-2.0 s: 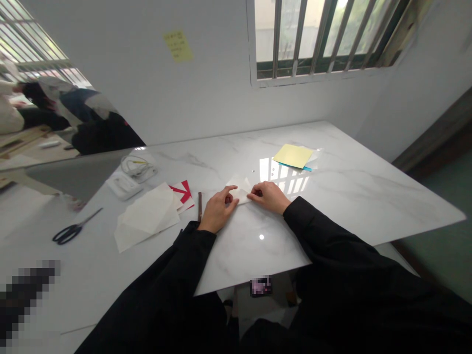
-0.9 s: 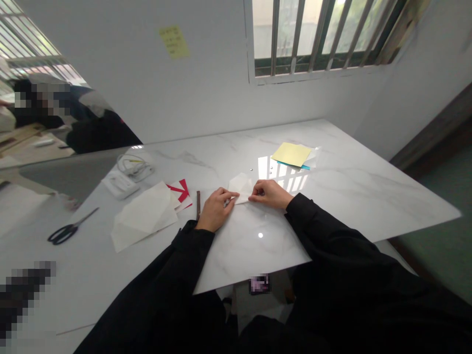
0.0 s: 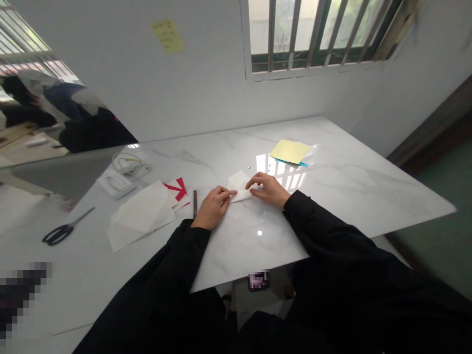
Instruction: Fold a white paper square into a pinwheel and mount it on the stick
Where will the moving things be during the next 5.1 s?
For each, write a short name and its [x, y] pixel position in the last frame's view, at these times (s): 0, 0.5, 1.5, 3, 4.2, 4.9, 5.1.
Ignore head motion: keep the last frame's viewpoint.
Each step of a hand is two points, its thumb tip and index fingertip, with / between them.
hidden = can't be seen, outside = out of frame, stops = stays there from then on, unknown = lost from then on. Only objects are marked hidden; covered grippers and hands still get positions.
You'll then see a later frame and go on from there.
left hand: [230, 198]/[238, 194] [230, 198]/[239, 195] [229, 198]/[238, 195] [231, 199]/[239, 194] [234, 198]/[233, 201] [234, 197]/[230, 202] [234, 198]/[232, 198]
right hand: [252, 192]/[246, 191] [248, 199]/[244, 201] [249, 200]/[246, 201] [251, 197]/[245, 192] [254, 199]/[246, 199] [251, 198]/[244, 192] [249, 195]/[245, 192]

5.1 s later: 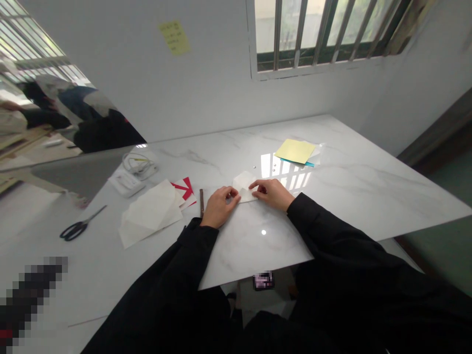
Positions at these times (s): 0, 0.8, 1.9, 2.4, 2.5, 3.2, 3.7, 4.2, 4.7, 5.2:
white folded paper square: [245, 187] [248, 191] [250, 201] [252, 195] [249, 198] [249, 202] [246, 196] [245, 196] [245, 194] [245, 190]
left hand: [239, 197]/[237, 197] [233, 199]/[245, 198] [247, 207]/[248, 202] [237, 199]/[241, 195] [234, 197]/[239, 196] [239, 210]/[247, 196] [239, 203]/[243, 192] [237, 204]/[244, 194] [241, 204]/[244, 194] [242, 202]/[239, 198]
right hand: [254, 194]/[250, 191] [259, 186]/[257, 176] [250, 194]/[245, 190] [255, 188]/[252, 190] [255, 190]/[252, 193] [260, 194]/[251, 192] [257, 192]/[252, 190] [254, 196]/[247, 195] [255, 194]/[249, 192] [255, 193]/[249, 191]

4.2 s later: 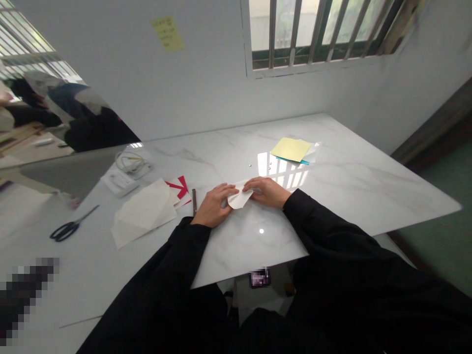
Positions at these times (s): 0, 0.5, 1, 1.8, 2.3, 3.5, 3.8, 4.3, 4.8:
white folded paper square: [240, 195] [240, 193] [240, 189] [242, 187] [242, 188] [243, 185] [242, 185] [241, 187] [244, 189]

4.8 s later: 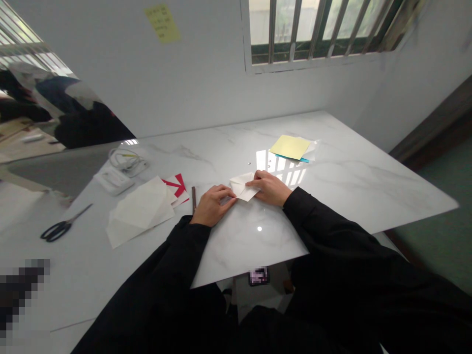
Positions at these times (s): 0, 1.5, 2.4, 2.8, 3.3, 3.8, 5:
left hand: [237, 199]/[236, 199] [243, 202]/[245, 199] [247, 205]/[250, 194] [248, 206]/[252, 200] [244, 199]/[245, 200] [243, 194]/[244, 193] [239, 195]/[243, 180]

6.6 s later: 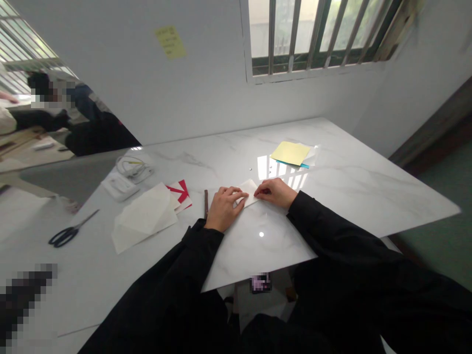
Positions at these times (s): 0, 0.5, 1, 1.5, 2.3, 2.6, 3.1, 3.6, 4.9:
left hand: [245, 200]/[249, 197] [245, 200]/[249, 196] [246, 200]/[249, 197] [246, 200]/[249, 197] [246, 200]/[249, 197] [246, 200]/[249, 197] [237, 187]/[236, 181] [243, 189]/[239, 185] [246, 191]/[247, 183]

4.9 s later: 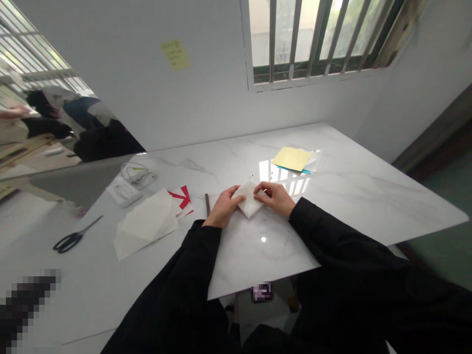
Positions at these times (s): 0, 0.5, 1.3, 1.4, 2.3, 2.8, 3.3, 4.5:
white folded paper square: [249, 199] [247, 199] [252, 200] [251, 199] [252, 199] [245, 195] [233, 190] [240, 194]
left hand: [248, 197]/[249, 189] [249, 195]/[248, 190] [252, 200]/[252, 191] [251, 200]/[252, 191] [253, 198]/[252, 192] [247, 193]/[244, 189] [236, 189]/[233, 185] [242, 191]/[238, 186]
right hand: [255, 197]/[255, 196] [252, 200]/[256, 200] [254, 197]/[253, 191] [254, 196]/[252, 189] [252, 197]/[251, 182] [276, 172]/[274, 171] [273, 170]/[273, 172] [273, 177]/[271, 176]

